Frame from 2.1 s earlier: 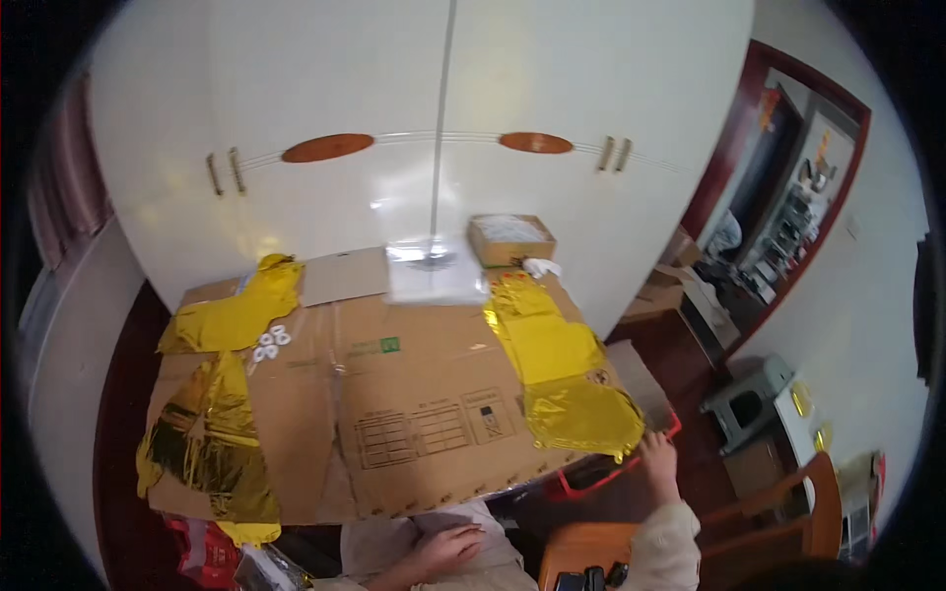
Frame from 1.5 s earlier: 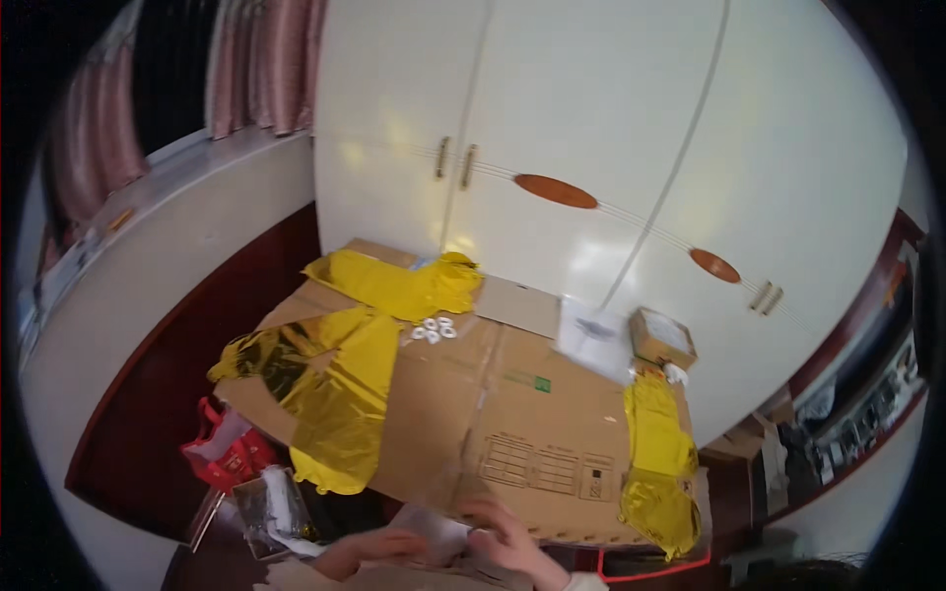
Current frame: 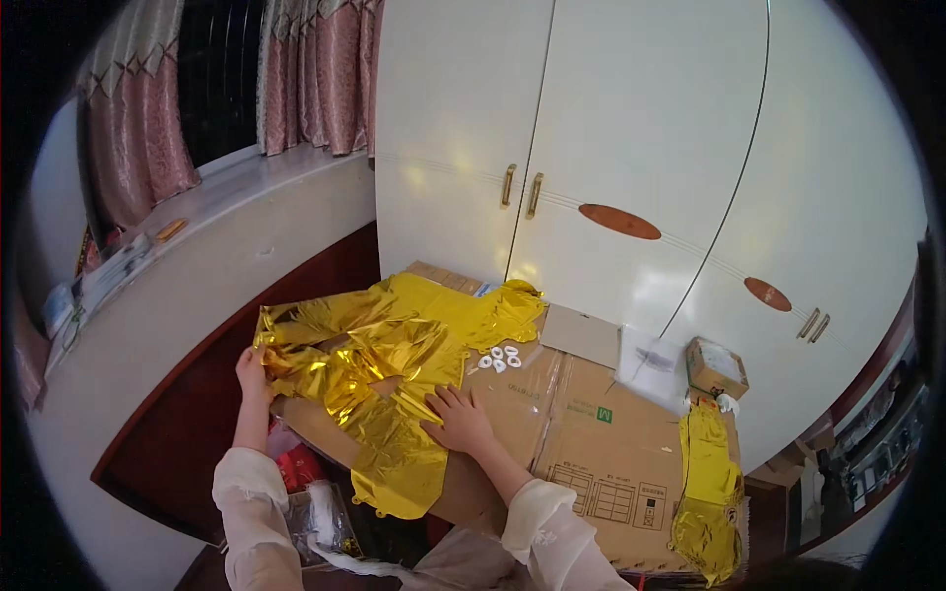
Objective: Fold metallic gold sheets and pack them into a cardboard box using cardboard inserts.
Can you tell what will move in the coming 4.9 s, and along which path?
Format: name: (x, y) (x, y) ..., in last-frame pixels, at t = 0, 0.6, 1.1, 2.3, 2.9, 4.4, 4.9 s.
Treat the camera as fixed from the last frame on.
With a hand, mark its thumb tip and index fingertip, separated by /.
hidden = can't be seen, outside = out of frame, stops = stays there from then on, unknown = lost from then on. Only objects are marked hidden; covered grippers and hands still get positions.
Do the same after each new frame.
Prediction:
gold foil A-shaped sheet: (362, 355) (276, 351) (364, 323) (612, 450) (625, 432) stops
gold foil L-shaped sheet: (709, 485) (709, 485) (709, 485) (709, 485) (719, 484) (704, 480) (617, 496)
left hand: (260, 343)/(263, 349) (140, 238)/(145, 235) (404, 374)/(401, 355) (565, 477)/(576, 434) (666, 522)/(671, 517) (680, 454)/(678, 458) (590, 458)/(599, 434)
right hand: (424, 422)/(432, 395) (427, 420)/(436, 391) (510, 388)/(476, 393) (682, 526)/(692, 504) (684, 523)/(687, 516) (672, 544)/(675, 537) (565, 545)/(567, 531)

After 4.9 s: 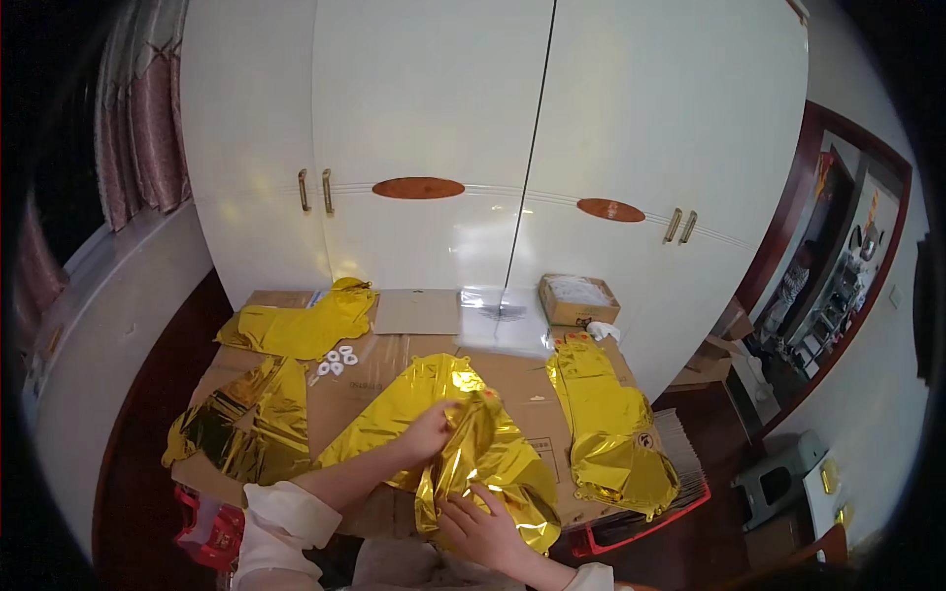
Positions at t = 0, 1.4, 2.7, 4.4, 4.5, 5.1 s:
gold foil L-shaped sheet: (480, 465) (464, 457) (429, 435) stops
left hand: (454, 432)/(456, 405) (440, 432)/(440, 401) (439, 431)/(431, 397) (295, 330)/(296, 343) (294, 330)/(296, 342) (306, 346)/(301, 337)
right hand: (447, 529)/(441, 515) (643, 476)/(664, 459) (492, 463)/(490, 441) (332, 342)/(334, 333) (333, 344)/(334, 335) (323, 326)/(330, 326)

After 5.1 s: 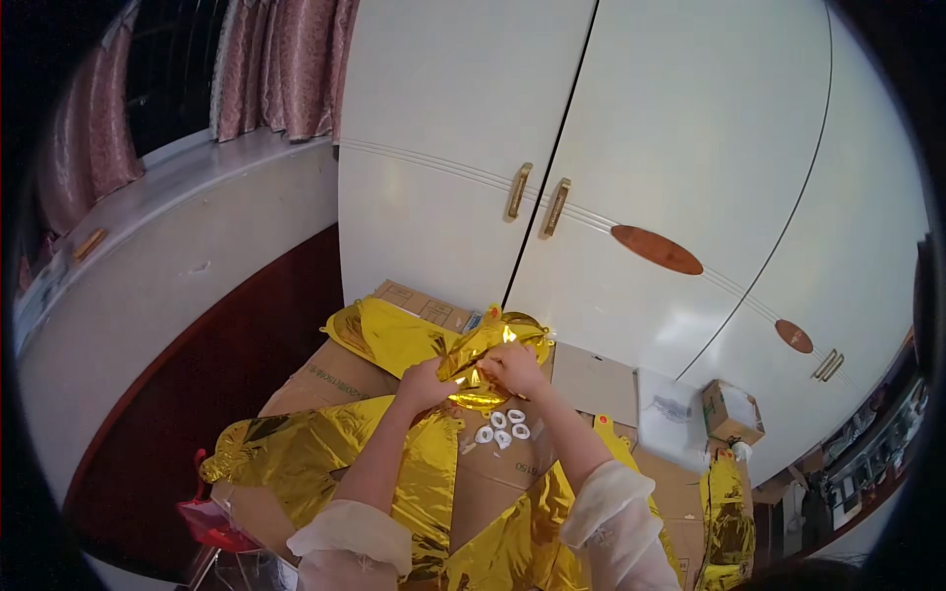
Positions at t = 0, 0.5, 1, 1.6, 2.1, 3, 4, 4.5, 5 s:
gold foil L-shaped sheet: (461, 359) (463, 360) (453, 301) (441, 246) (513, 445) (463, 372) (663, 513) (579, 577) (598, 583)
left hand: (457, 385)/(448, 368) (444, 358)/(435, 365) (406, 312)/(404, 311) (375, 303)/(386, 277) (488, 390)/(501, 375) (378, 336)/(352, 301) (568, 496)/(585, 519) (538, 588)/(550, 560) outside/(564, 564)
right hand: (481, 364)/(486, 365) (490, 371)/(496, 367) (488, 383)/(496, 356) (474, 440)/(508, 361) (519, 407)/(531, 348) (571, 362)/(562, 352) (681, 527)/(685, 513) outside/(617, 589) outside

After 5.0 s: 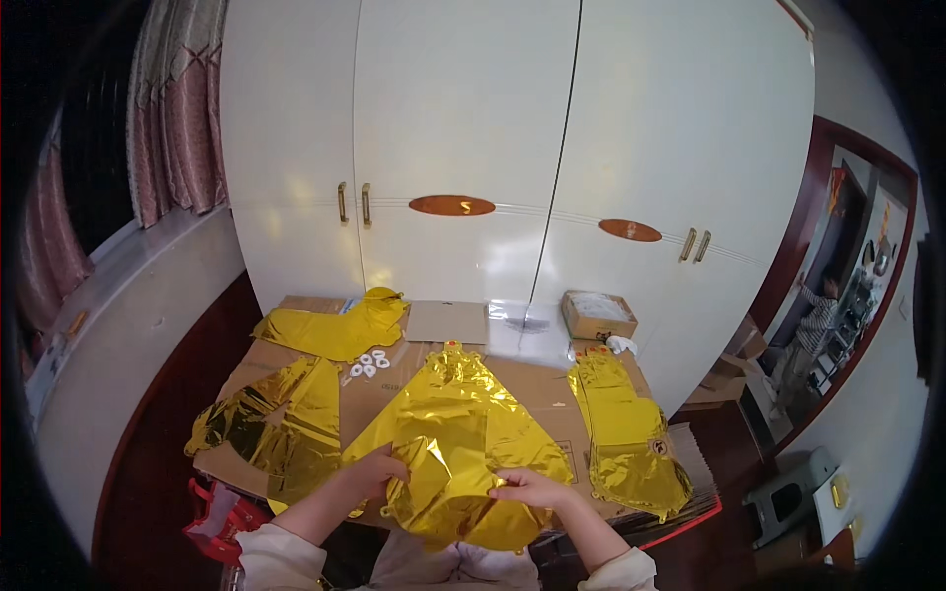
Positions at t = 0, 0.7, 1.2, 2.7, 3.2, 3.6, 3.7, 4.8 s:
gold foil L-shaped sheet: (446, 451) (469, 430) (471, 445) stops
left hand: (407, 477)/(424, 445) (426, 449)/(422, 413) (467, 454)/(469, 416) (460, 460)/(460, 419) unknown
right hand: (488, 493)/(480, 486) (515, 469)/(516, 473) (514, 467)/(515, 463) (501, 431)/(497, 416) (501, 430)/(497, 415) (499, 425)/(496, 411) (499, 425)/(496, 411) (507, 432)/(504, 416)

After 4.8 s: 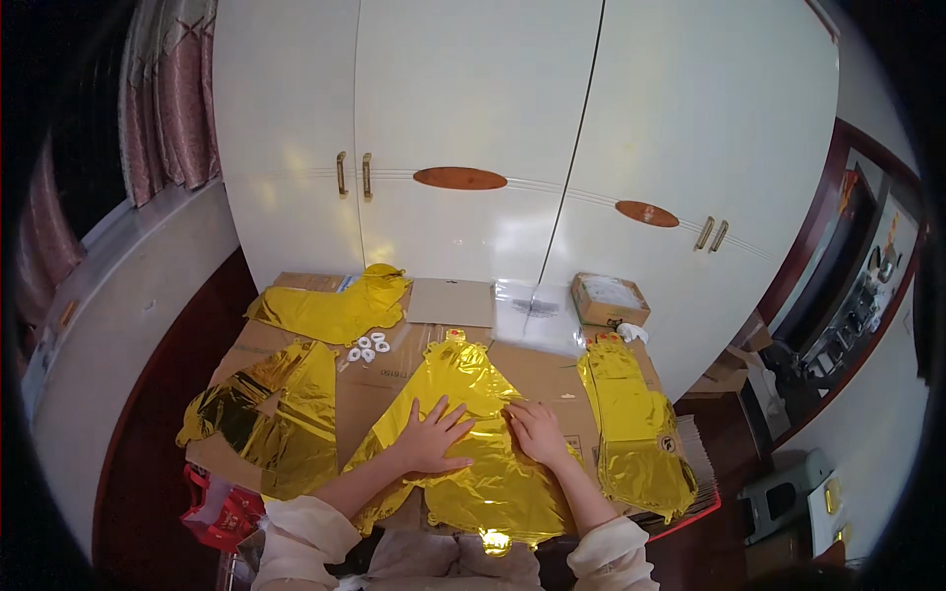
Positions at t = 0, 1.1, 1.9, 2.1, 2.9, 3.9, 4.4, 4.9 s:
gold foil L-shaped sheet: (482, 451) (488, 443) (481, 442) (483, 446) (483, 459) (482, 460) (479, 466) (473, 468)
left hand: (469, 464)/(470, 418) (472, 465)/(473, 420) (471, 464)/(466, 425) (471, 464)/(465, 427) (479, 458)/(487, 426) stops
right hand: (513, 423)/(510, 406) (525, 394)/(527, 388) (501, 434)/(496, 419) (499, 440)/(495, 411) (498, 449)/(488, 399) (574, 538)/(567, 540) (502, 526)/(506, 517) (454, 540)/(453, 532)

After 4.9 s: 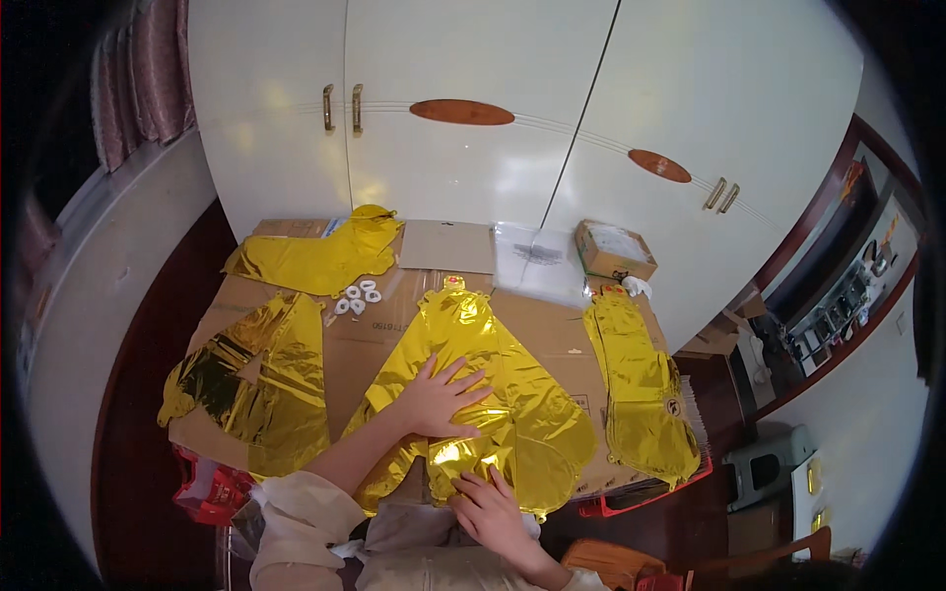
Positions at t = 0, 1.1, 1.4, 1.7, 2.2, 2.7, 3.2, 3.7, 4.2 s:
gold foil L-shaped sheet: (547, 465) (547, 465) (547, 465) (547, 465) (547, 465) (547, 465) (547, 465) (547, 465) (507, 453)
right hand: (457, 510)/(455, 502) (506, 505)/(506, 487) (474, 505)/(465, 473) (479, 505)/(476, 474) (459, 513)/(476, 475) (499, 467)/(505, 439) (493, 498)/(507, 429) (563, 512)/(570, 512) (501, 513)/(508, 505)

